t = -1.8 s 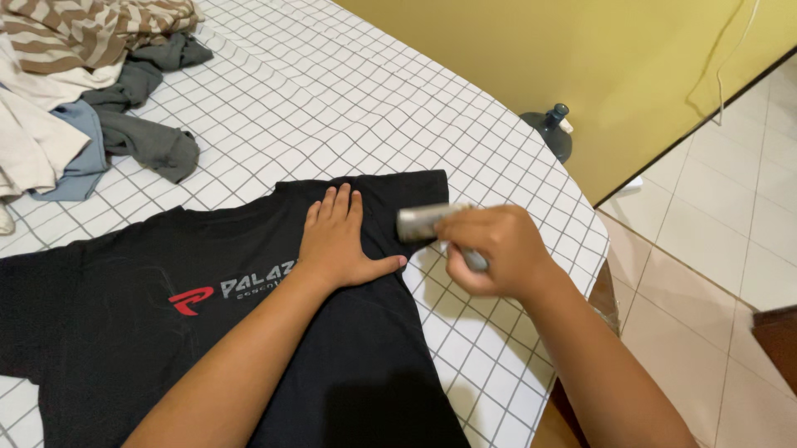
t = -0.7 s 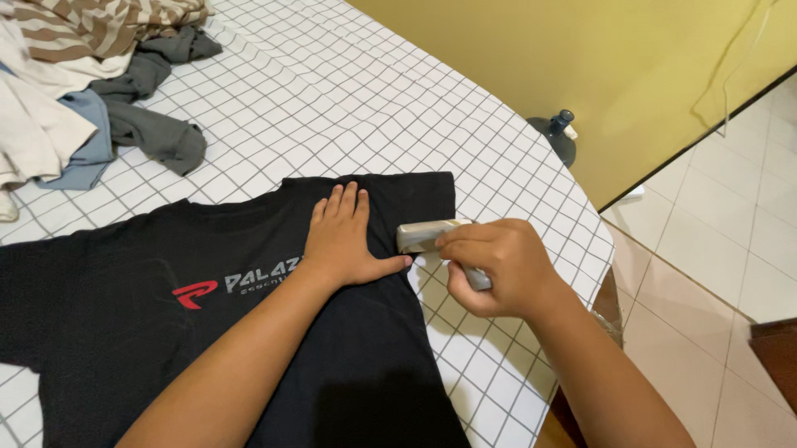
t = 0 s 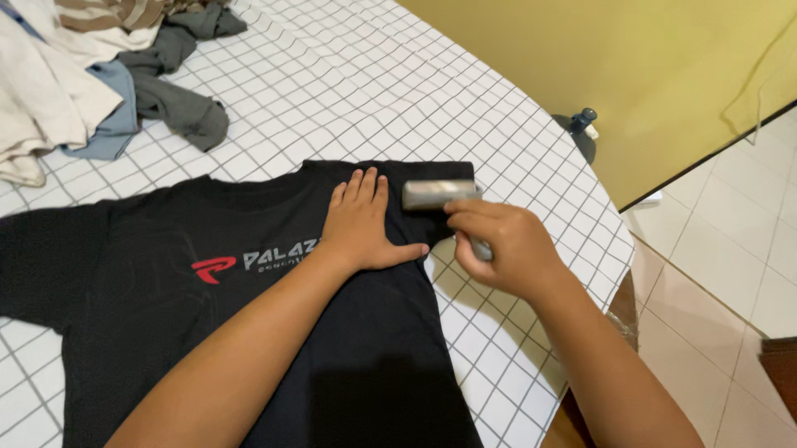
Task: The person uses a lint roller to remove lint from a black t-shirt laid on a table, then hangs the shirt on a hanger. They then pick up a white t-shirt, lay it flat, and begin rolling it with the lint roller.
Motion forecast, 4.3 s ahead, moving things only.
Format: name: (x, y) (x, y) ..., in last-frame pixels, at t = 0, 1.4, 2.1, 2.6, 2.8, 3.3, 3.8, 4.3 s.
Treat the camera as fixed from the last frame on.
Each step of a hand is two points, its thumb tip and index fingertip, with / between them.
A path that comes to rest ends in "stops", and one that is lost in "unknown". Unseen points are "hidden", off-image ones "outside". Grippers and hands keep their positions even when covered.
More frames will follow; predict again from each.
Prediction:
grey lint roller: (452, 204) (446, 195) (453, 226) (455, 218) (452, 193) (453, 206) (455, 212) (456, 220)
right hand: (461, 234)/(453, 227) (461, 233)/(449, 217) (472, 253)/(457, 241) (467, 244)/(457, 233) (456, 235)/(447, 219) (460, 243)/(449, 227) stops

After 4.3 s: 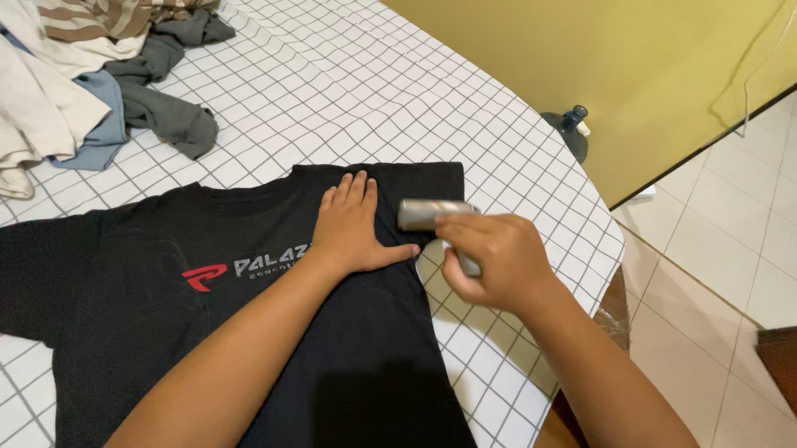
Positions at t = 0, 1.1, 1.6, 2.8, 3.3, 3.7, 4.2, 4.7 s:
grey lint roller: (446, 223) (444, 193) (431, 180) (443, 186) (440, 189) (437, 218) (437, 230) (440, 229)
right hand: (453, 249)/(443, 238) (446, 228)/(439, 211) (429, 224)/(432, 204) (444, 221)/(443, 203) (441, 226)/(438, 211) (444, 247)/(441, 233) (447, 244)/(447, 237) (452, 247)/(446, 235)

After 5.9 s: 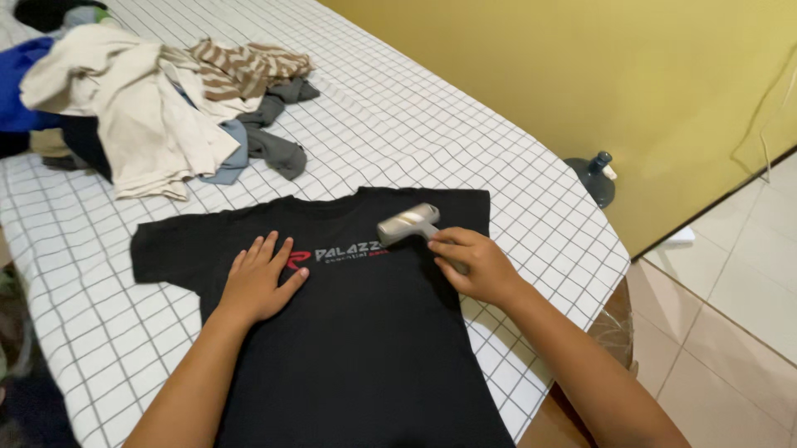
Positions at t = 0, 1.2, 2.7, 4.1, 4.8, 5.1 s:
grey lint roller: (421, 230) (329, 246) (222, 236) (176, 227) (154, 224) (168, 251)
left hand: (304, 275)/(287, 241) (172, 262)/(156, 251) (195, 247)/(169, 224) (176, 276)/(156, 259) (171, 274)/(151, 261) (161, 271)/(152, 265)
right hand: (438, 262)/(429, 248) (353, 256)/(341, 243) (237, 252)/(227, 238) (192, 245)/(180, 231) (172, 245)/(160, 230) (182, 272)/(171, 258)

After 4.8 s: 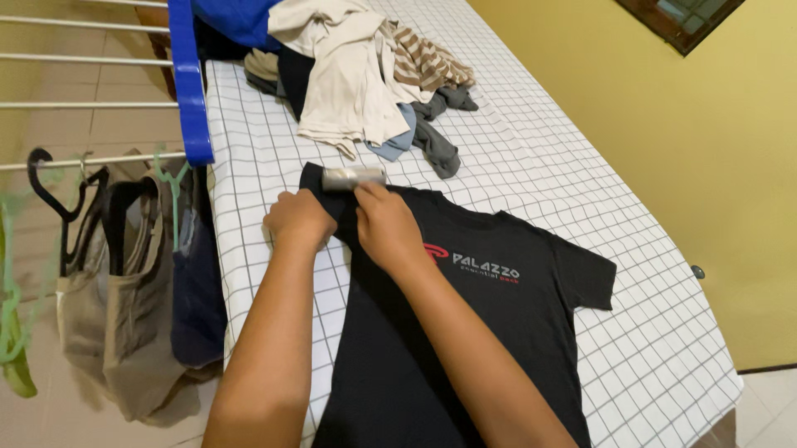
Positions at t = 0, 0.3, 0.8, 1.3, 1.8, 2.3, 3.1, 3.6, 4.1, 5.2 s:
grey lint roller: (357, 184) (362, 214) (367, 232) (465, 240) (666, 386) (639, 366) (650, 386) stops
mint green plastic hanger: (12, 274) (12, 274) (12, 274) (12, 274) (12, 274) (12, 274) outside outside outside (534, 334)
left hand: (323, 229)/(308, 209) (313, 222)/(305, 213) (314, 222)/(302, 212) (304, 215)/(291, 209) (290, 209)/(270, 216) outside (9, 299)/(5, 305) outside outside outside/(535, 433)
right hand: (360, 208)/(355, 190) (362, 236)/(356, 220) (368, 243)/(364, 234) (484, 281)/(475, 259) (671, 443)/(673, 413) (626, 412)/(629, 389) (627, 409)/(626, 395) (610, 405)/(605, 383) (618, 433)/(616, 411) (512, 367)/(501, 321)

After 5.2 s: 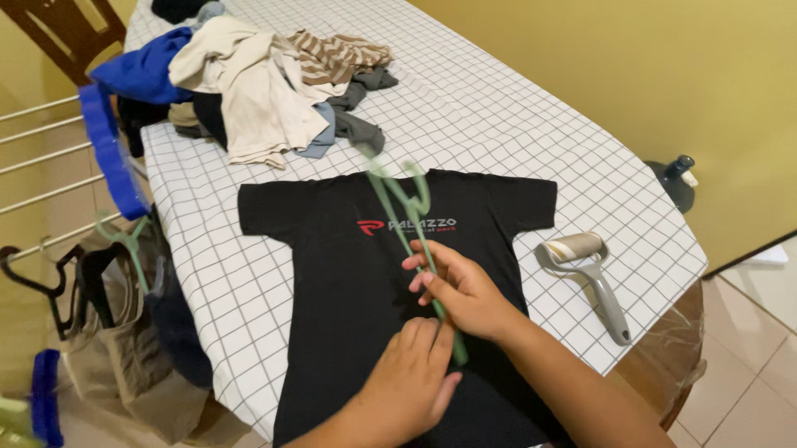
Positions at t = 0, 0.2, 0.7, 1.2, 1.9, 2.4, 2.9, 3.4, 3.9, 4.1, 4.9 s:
black t-shirt with logo: (405, 302) (405, 302) (405, 302) (405, 302) (417, 293) (412, 307) (413, 334) (411, 343) (412, 343) (414, 345) (426, 347)
mint green plastic hanger: (417, 243) (400, 255) (437, 246) (417, 243) (434, 261) (475, 226) (526, 186) (520, 203) (512, 199) (503, 196) (488, 195)
left hand: (455, 381)/(450, 322) (421, 366)/(427, 312) (375, 253)/(374, 234) (358, 253)/(355, 243) (368, 189)/(360, 179) (361, 196)/(363, 180) (361, 243)/(363, 218) (355, 250)/(355, 232) (359, 250)/(361, 233) (362, 248)/(364, 233) (367, 245)/(369, 231)
right hand: (424, 278)/(412, 246) (441, 276)/(423, 256) (473, 249)/(463, 228) (468, 255)/(468, 236) (471, 252)/(475, 249) (532, 223)/(533, 219) (581, 182)/(588, 178) (581, 188)/(581, 183) (569, 188)/(568, 185) (556, 186)/(557, 183) (546, 178)/(548, 177)

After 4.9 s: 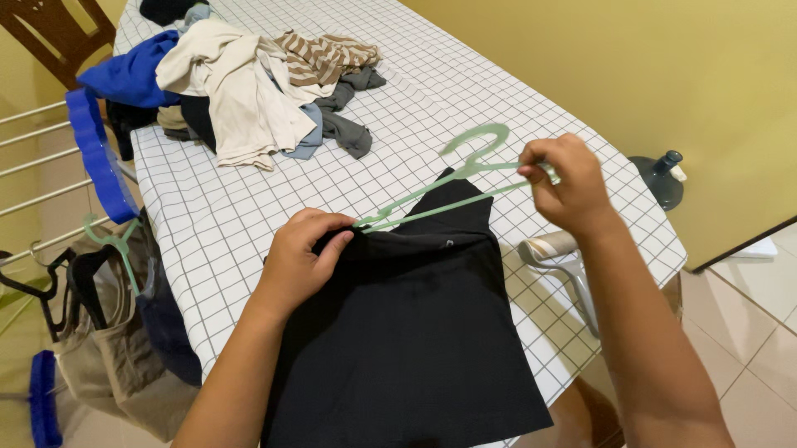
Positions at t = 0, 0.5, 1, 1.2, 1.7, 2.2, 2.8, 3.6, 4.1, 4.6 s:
black t-shirt with logo: (401, 330) (399, 327) (399, 327) (401, 328) (399, 336) (398, 353) (400, 345) (408, 329) (411, 323) (412, 324)
mint green plastic hanger: (467, 184) (452, 195) (420, 200) (413, 196) (359, 196) (383, 244) (366, 235) (354, 229) (362, 223) (361, 210)
left hand: (350, 235)/(351, 222) (340, 229)/(330, 220) (346, 222)/(336, 215) (342, 218)/(334, 208) (322, 206)/(313, 207) (334, 244)/(328, 237) (318, 256)/(309, 248) (351, 238)/(336, 246) (359, 235)/(366, 199) (354, 219)/(361, 208)
right hand: (524, 166)/(526, 165) (501, 184)/(501, 185) (468, 190)/(471, 189) (461, 186)/(465, 182) (405, 258)/(402, 255) (365, 306)/(347, 300) (424, 282)/(437, 257) (472, 224)/(468, 206) (502, 200)/(521, 183) (505, 193)/(532, 140)

